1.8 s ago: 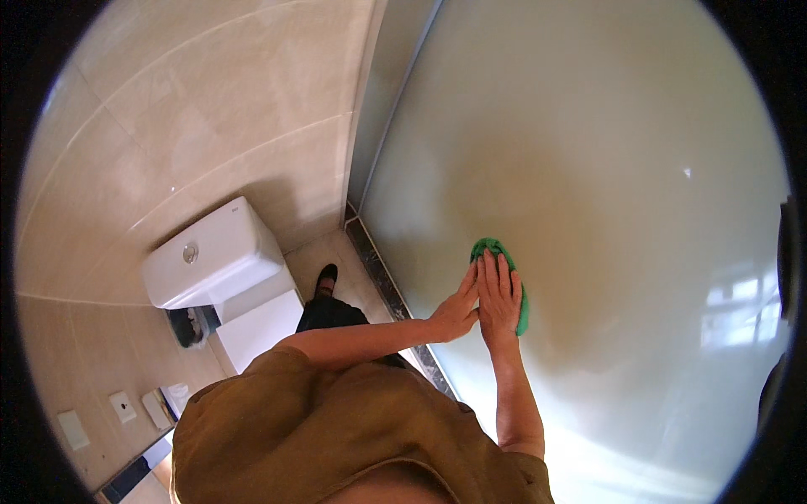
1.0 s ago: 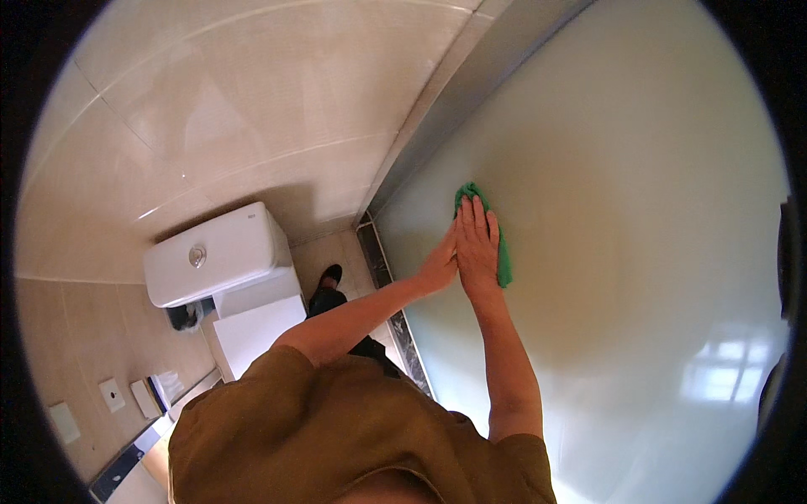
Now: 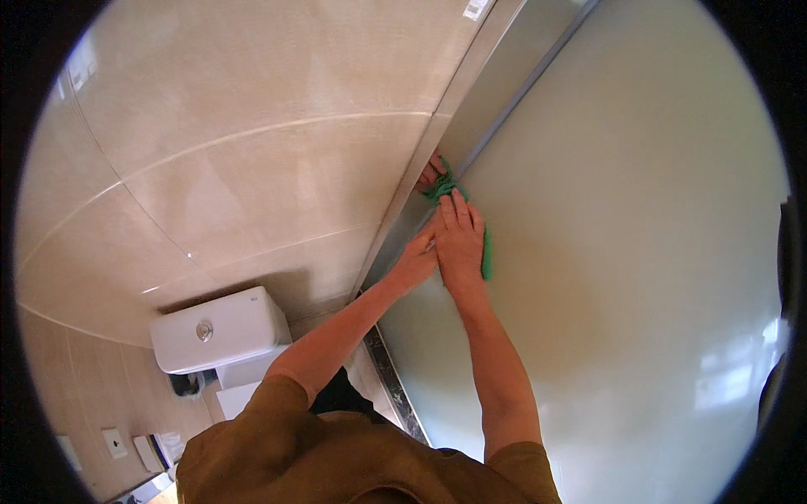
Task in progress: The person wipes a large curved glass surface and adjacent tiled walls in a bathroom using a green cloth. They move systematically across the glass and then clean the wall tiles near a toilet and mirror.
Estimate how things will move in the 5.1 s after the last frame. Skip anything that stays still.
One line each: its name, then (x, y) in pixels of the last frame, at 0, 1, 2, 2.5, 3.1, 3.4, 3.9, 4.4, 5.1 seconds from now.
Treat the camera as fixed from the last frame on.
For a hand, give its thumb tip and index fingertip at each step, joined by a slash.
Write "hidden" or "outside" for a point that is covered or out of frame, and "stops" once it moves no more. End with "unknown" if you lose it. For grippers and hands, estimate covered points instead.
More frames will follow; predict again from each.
green cloth: (465, 224) (489, 39) (419, 156) (405, 177) (387, 199) (379, 201) (390, 198) (402, 201) (414, 201)
left hand: (448, 242)/(447, 207) (406, 158)/(408, 109) (386, 194)/(384, 157) (386, 232)/(373, 193) (376, 253)/(358, 210) (371, 250)/(353, 210) (378, 234)/(368, 201) (394, 232)/(381, 202) (407, 227)/(395, 204)
right hand: (443, 229)/(443, 203) (450, 62)/(479, 18) (381, 172)/(390, 148) (377, 185)/(377, 166) (364, 207)/(365, 192) (357, 210)/(361, 194) (367, 203)/(372, 189) (384, 205)/(387, 191) (396, 216)/(402, 197)

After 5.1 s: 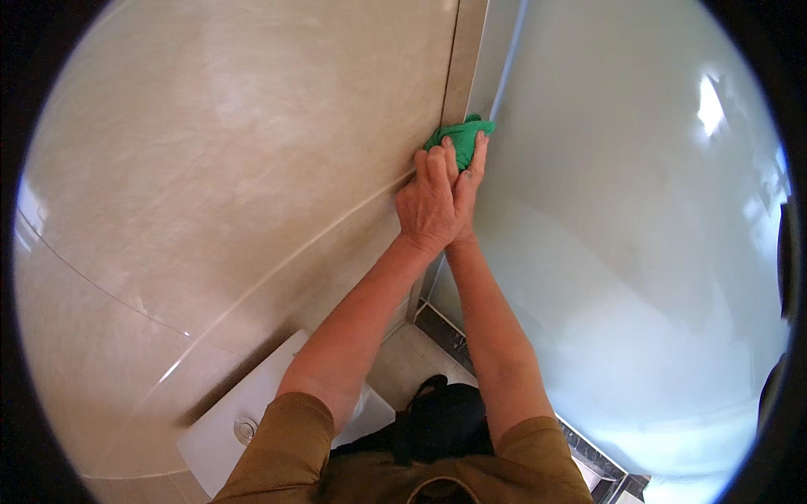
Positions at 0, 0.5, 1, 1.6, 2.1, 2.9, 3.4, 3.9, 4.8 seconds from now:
green cloth: (462, 141) (472, 65) (457, 163) (461, 178) (602, 205) (640, 187) (686, 255) (680, 274) (729, 285)
left hand: (468, 178)/(439, 152) (485, 137)/(448, 88) (468, 207)/(443, 171) (479, 207)/(459, 187) (529, 257)/(534, 224) (640, 203)/(645, 171) (668, 284)/(698, 251) (656, 278)/(687, 282) (699, 304)/(734, 296)
right hand: (444, 170)/(443, 142) (447, 97)/(461, 56) (430, 194)/(444, 174) (444, 209)/(458, 186) (572, 216)/(590, 186) (616, 213)/(640, 173) (663, 287)/(689, 267) (648, 302)/(666, 287) (713, 322)/(732, 297)

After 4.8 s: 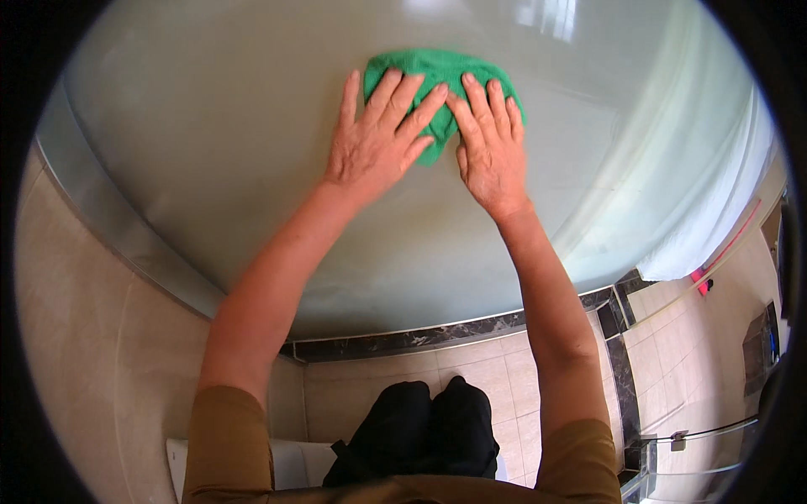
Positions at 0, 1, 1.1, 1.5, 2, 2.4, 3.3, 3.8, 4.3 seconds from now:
green cloth: (439, 91) (518, 85) (521, 117) (528, 168) (584, 115) (550, 208) (518, 214) (441, 221) (416, 210)
left hand: (428, 143)/(446, 93) (503, 132)/(522, 84) (502, 160)/(526, 117) (506, 198)/(536, 166) (566, 148)/(591, 113) (524, 223)/(550, 206) (488, 225)/(520, 212) (404, 242)/(430, 220) (387, 243)/(395, 218)
right hand: (472, 137)/(450, 95) (538, 129)/(530, 83) (537, 157)/(532, 115) (542, 199)/(544, 164) (594, 149)/(600, 116) (548, 229)/(557, 208) (502, 234)/(525, 214) (434, 248)/(444, 220) (426, 236)/(410, 214)

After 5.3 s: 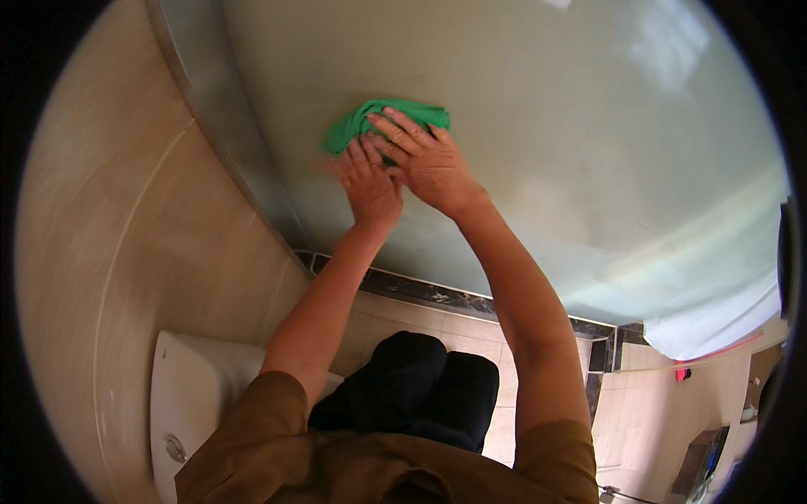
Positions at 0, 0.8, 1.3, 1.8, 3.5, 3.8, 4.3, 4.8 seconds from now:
green cloth: (385, 126) (404, 133) (311, 112) (303, 142) (402, 195) (480, 221) (492, 231) (574, 254)
left hand: (400, 171)/(367, 139) (421, 178)/(384, 146) (353, 148)/(299, 129) (343, 173)/(297, 153) (431, 222)/(394, 194) (482, 255)/(465, 220) (469, 246)/(487, 232) (551, 259)/(576, 259)
right hand: (399, 168)/(373, 136) (417, 161)/(392, 139) (313, 138)/(299, 126) (308, 174)/(285, 161) (412, 220)/(385, 203) (483, 242)/(476, 218) (484, 243)/(503, 233) (548, 255)/(577, 263)

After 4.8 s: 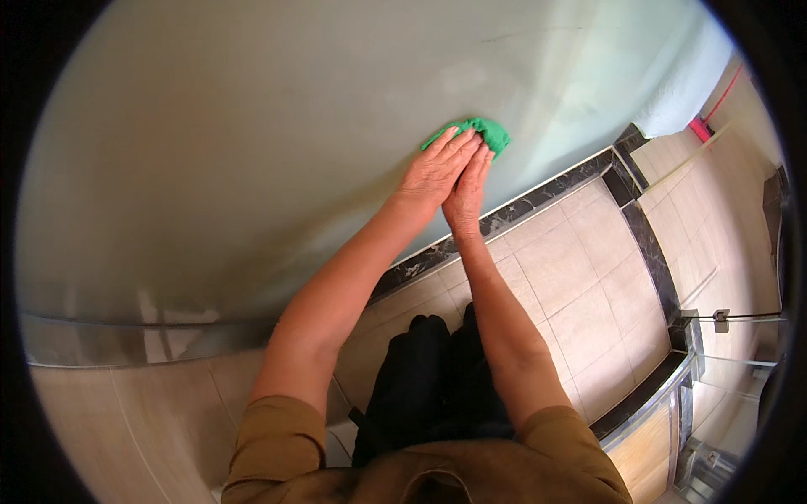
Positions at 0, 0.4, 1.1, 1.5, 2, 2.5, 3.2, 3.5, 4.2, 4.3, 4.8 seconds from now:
green cloth: (472, 137) (449, 145) (525, 111) (448, 133) (540, 97) (455, 156) (308, 253) (276, 269) (287, 251) (267, 264) (246, 295)
left hand: (448, 168)/(477, 141) (422, 173)/(456, 150) (488, 135)/(520, 114) (407, 162)/(437, 136) (504, 123)/(533, 103) (416, 183)/(446, 158) (280, 275)/(295, 256) (252, 292)/(261, 275) (269, 275)/(277, 255) (256, 290)/(258, 272) (239, 303)/(238, 293)
right hand: (446, 163)/(485, 141) (423, 175)/(461, 150) (485, 126)/(527, 111) (424, 169)/(449, 131) (511, 117)/(547, 95) (417, 174)/(448, 153) (288, 285)/(303, 252) (270, 305)/(277, 268) (284, 269)/(300, 244) (268, 279)/(283, 254) (247, 290)/(247, 274)

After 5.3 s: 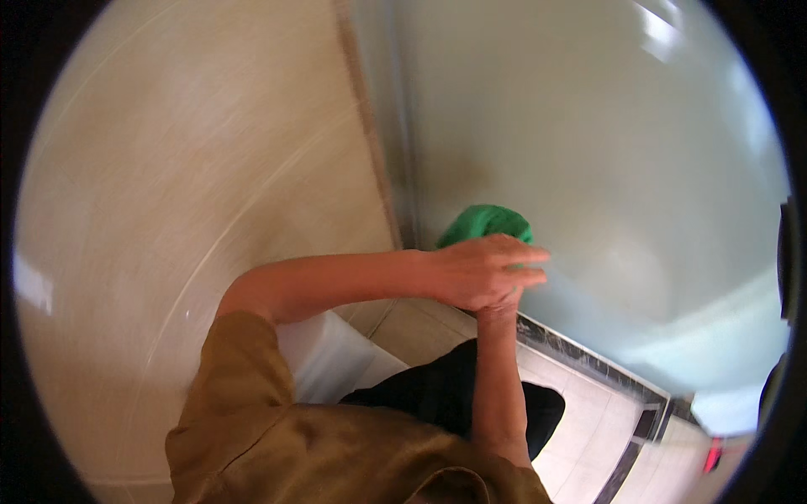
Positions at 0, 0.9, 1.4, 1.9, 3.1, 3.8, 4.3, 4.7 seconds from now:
green cloth: (487, 228) (547, 304) (459, 265) (418, 233) (349, 110) outside outside outside
left hand: (510, 289)/(541, 280) (378, 304)/(394, 275) (303, 307)/(303, 306) (302, 325)/(305, 323) (324, 303)/(318, 310) (335, 272)/(331, 271) (318, 0)/outside (248, 6)/outside
right hand: (515, 251)/(497, 233) (548, 299)/(551, 283) (484, 252)/(465, 242) (431, 232)/(412, 226) (359, 88)/(337, 109) (226, 8)/outside (246, 0)/outside outside

